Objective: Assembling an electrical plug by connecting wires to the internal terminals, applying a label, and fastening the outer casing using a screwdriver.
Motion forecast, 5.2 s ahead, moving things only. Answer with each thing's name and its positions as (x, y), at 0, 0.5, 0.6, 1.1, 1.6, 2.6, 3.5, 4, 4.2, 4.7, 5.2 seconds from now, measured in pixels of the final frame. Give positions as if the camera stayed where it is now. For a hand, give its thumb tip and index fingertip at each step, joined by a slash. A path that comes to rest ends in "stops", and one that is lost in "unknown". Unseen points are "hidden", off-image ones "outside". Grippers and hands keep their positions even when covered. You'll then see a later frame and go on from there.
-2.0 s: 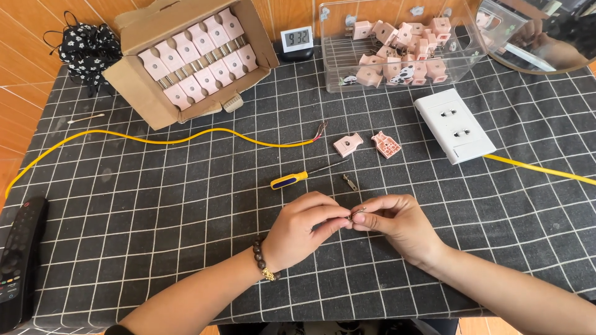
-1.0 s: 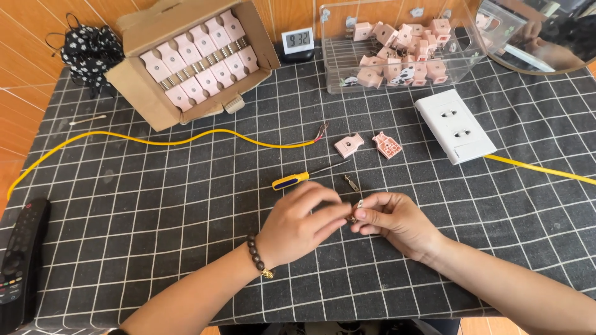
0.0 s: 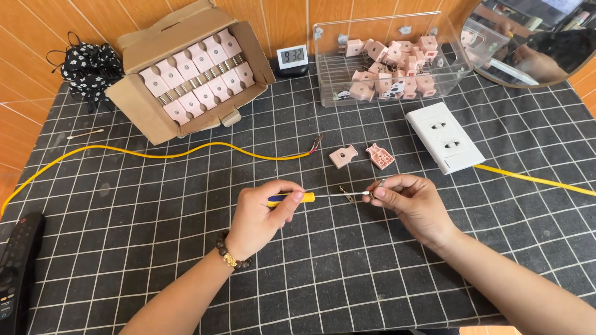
yellow-handled screwdriver: (308, 197) (310, 197) (309, 198) (303, 185) (301, 186) (301, 186) (301, 186) (301, 186) (301, 186) (300, 188) (306, 202)
yellow electrical cable: (164, 156) (164, 156) (164, 156) (164, 156) (164, 156) (185, 197) (188, 198) (187, 196) (182, 205) stops
metal plug prong: (375, 189) (374, 190) (373, 191) (377, 184) (372, 184) (369, 200) (368, 205) (368, 201) (365, 203) (368, 193) (366, 195)
left hand: (301, 192)/(303, 193) (305, 202)/(315, 197) (303, 203)/(311, 193) (298, 191)/(305, 182) (298, 181)/(291, 169) (311, 218)/(332, 215) (309, 220)/(331, 220) (312, 224)/(328, 221) (300, 201)/(305, 192) (291, 191)/(295, 176) (302, 204)/(305, 197)
right hand: (375, 190)/(375, 187) (373, 193)/(372, 189) (372, 194)/(371, 190) (374, 189)/(375, 181) (375, 190)/(374, 181) (375, 198)/(369, 195) (373, 205)/(367, 199) (370, 200)/(363, 195) (367, 202)/(359, 199) (371, 192)/(363, 190) (369, 193)/(363, 192)

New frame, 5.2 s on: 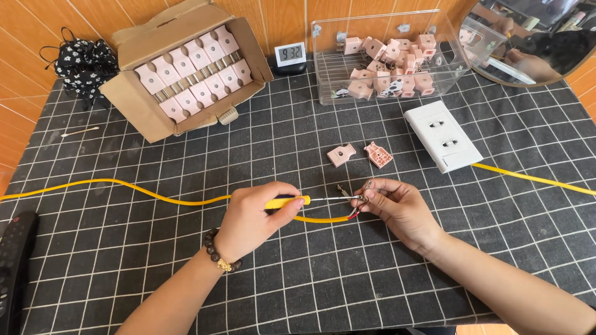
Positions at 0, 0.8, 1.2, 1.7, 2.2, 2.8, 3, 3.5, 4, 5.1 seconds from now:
yellow-handled screwdriver: (304, 200) (310, 204) (314, 202) (306, 234) (299, 227) (300, 227) (300, 215) (310, 192) (309, 200) (313, 200)
metal plug prong: (364, 194) (363, 198) (365, 196) (360, 193) (347, 169) (347, 179) (351, 199) stops
metal plug prong: (344, 192) (344, 192) (344, 192) (344, 192) (351, 192) (360, 192) (370, 182) (389, 171) (383, 181) (376, 189)
left hand: (299, 202)/(302, 195) (298, 209)/(312, 212) (305, 208)/(319, 201) (316, 219)/(320, 213) (314, 216)/(316, 205) (314, 216)/(316, 205) (316, 217)/(311, 187) (305, 202)/(306, 181) (308, 207)/(310, 192) (305, 204)/(317, 193)
right hand: (367, 191)/(361, 190) (365, 193)/(362, 193) (366, 192)/(363, 190) (368, 186)/(363, 180) (362, 200)/(345, 199) (369, 194)/(366, 190) (373, 189)/(372, 182) (386, 177)/(378, 170) (387, 180)/(381, 176) (376, 191)/(372, 190)

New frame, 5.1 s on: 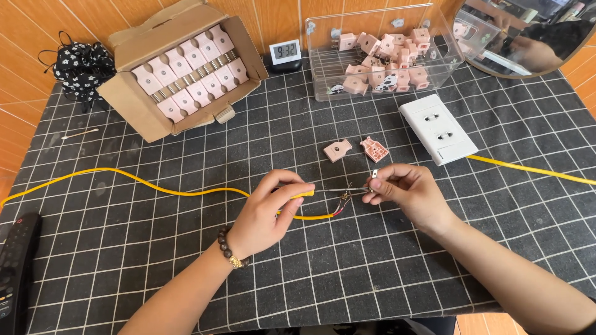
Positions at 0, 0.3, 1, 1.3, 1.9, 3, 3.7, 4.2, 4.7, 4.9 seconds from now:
yellow-handled screwdriver: (308, 192) (308, 198) (307, 199) (316, 211) (305, 191) (294, 183) stops
metal plug prong: (346, 194) (346, 194) (346, 194) (346, 194) (346, 194) (346, 194) (346, 179) (353, 187) stops
metal plug prong: (372, 181) (371, 184) (368, 184) (360, 194) (374, 178) (372, 177) (368, 179) (362, 189) (360, 194) (362, 195)
left hand: (301, 196)/(313, 186) (300, 194)/(309, 189) (301, 193)/(307, 191) (310, 199)/(315, 200) (301, 195)/(308, 182) (292, 188)/(296, 178) (319, 214)/(325, 208) (323, 222)/(327, 215) (319, 215)/(324, 209) (319, 214)/(325, 207)
right hand: (372, 183)/(368, 183) (372, 187)/(370, 186) (369, 188)/(367, 186) (360, 197)/(358, 194) (375, 177)/(370, 177) (370, 179)/(369, 177) (371, 179)/(366, 177) (363, 191)/(359, 187) (365, 191)/(358, 190) (365, 194)/(359, 192)

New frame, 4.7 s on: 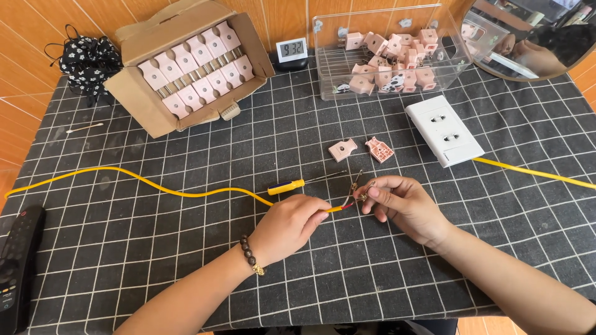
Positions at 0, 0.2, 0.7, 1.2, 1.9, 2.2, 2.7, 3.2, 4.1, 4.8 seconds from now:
yellow-handled screwdriver: (298, 183) (298, 183) (301, 170) (305, 196) (306, 195) (306, 197) (311, 198) (273, 169) stops
yellow electrical cable: (185, 195) (185, 194) (184, 198) (183, 197) (182, 196) (182, 195) (183, 196) (181, 201) (181, 204) (180, 206)
metal plug prong: (356, 182) (357, 183) (358, 184) (357, 186) (357, 185) (360, 185) (362, 183) (358, 188) (342, 166) (342, 165)
metal plug prong: (365, 195) (367, 195) (367, 193) (366, 190) (367, 190) (369, 189) (368, 190) (366, 197) (347, 169) (346, 168)
pink ribbed plug casing half: (379, 149) (379, 149) (379, 149) (379, 149) (379, 149) (379, 149) (379, 149) (379, 149) (363, 169) (367, 185)
left hand: (324, 215)/(328, 208) (324, 214)/(330, 206) (285, 180)/(296, 163) (299, 190)/(304, 190) (298, 194)/(308, 187) (299, 195)/(308, 190) (307, 202)/(316, 193) (275, 171)/(276, 162) (319, 210)/(326, 200) (320, 211)/(326, 203)
right hand: (370, 191)/(363, 190) (370, 194)/(364, 192) (371, 192)/(364, 189) (370, 191)/(364, 188) (370, 192)/(367, 189) (372, 190)/(369, 188) (373, 190)/(370, 189) (365, 198)/(361, 197) (364, 195)/(366, 176) (369, 200)/(366, 173)

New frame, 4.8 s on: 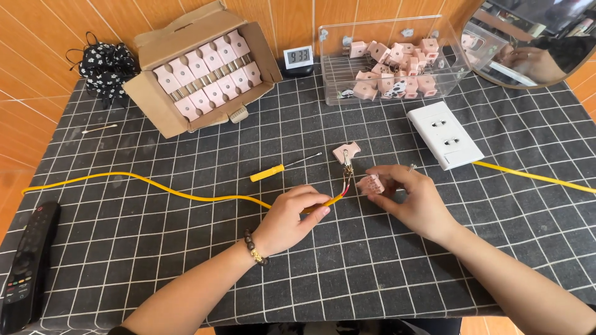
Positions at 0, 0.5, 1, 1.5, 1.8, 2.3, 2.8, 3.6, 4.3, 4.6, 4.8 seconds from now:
yellow electrical cable: (195, 198) (197, 203) (199, 209) (201, 214) (201, 218) (204, 220) (200, 219) (200, 219) (199, 218) (201, 217) (204, 216)
metal plug prong: (346, 165) (356, 171) (363, 175) (363, 185) (363, 187) (363, 189) (352, 213) (341, 211) (346, 208) hidden hidden
metal plug prong: (350, 167) (359, 172) (367, 177) (370, 186) (371, 188) (371, 190) (358, 214) (350, 210) (354, 208) hidden hidden
pink ribbed plug casing half: (371, 184) (369, 186) (374, 186) (367, 191) (367, 194) (365, 196) (350, 224) (348, 223) (352, 221) (357, 217) (360, 218)
pink smooth plug cover: (346, 152) (346, 152) (346, 152) (346, 152) (346, 152) (346, 152) (346, 152) (350, 152) (326, 195) (347, 212) (352, 216)
left hand: (325, 208)/(331, 201) (330, 212)/(341, 203) (330, 216)/(348, 201) (328, 220)/(350, 206) (329, 222)/(350, 209) (332, 229)/(352, 216) (344, 219)/(347, 211) (349, 161)/(349, 149) (323, 209)/(330, 186) (349, 230)/(351, 202) (355, 233)/(355, 210)
right hand: (372, 198)/(369, 172) (364, 194)/(361, 185) (368, 195)/(361, 193) (367, 203)/(355, 197) (364, 196)/(356, 199) (365, 189)/(352, 192) (344, 222)/(335, 219) (340, 225)/(337, 230) (346, 220)/(339, 223) (347, 216)/(343, 222) (345, 215)/(343, 221)

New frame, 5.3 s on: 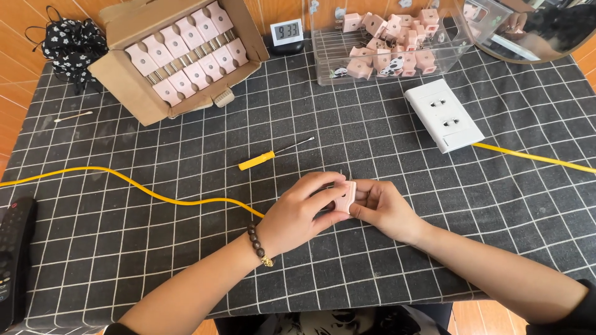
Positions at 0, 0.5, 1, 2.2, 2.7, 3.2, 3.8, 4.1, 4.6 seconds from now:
pink ribbed plug casing half: (353, 195) (359, 192) (357, 187) (359, 182) (360, 188) (376, 167) (373, 168) (367, 177) (364, 179)
pink smooth plug cover: (345, 196) (353, 192) (349, 188) (352, 182) (356, 186) (380, 165) (377, 166) (370, 175) (367, 178)
left hand: (345, 211)/(350, 189) (352, 213)/(357, 188) (351, 206)/(355, 179) (354, 193)/(353, 175) (360, 202)/(357, 180) (344, 196)/(349, 180) (328, 205)/(339, 189) (110, 197)/(92, 184) (44, 261)/outside
right hand: (341, 208)/(330, 192) (341, 203)/(335, 192) (341, 197)/(334, 184) (350, 192)/(335, 185) (357, 191)/(338, 181) (372, 160)/(357, 159) (368, 165)/(356, 162) (364, 175)/(354, 176) (362, 177)/(350, 178)

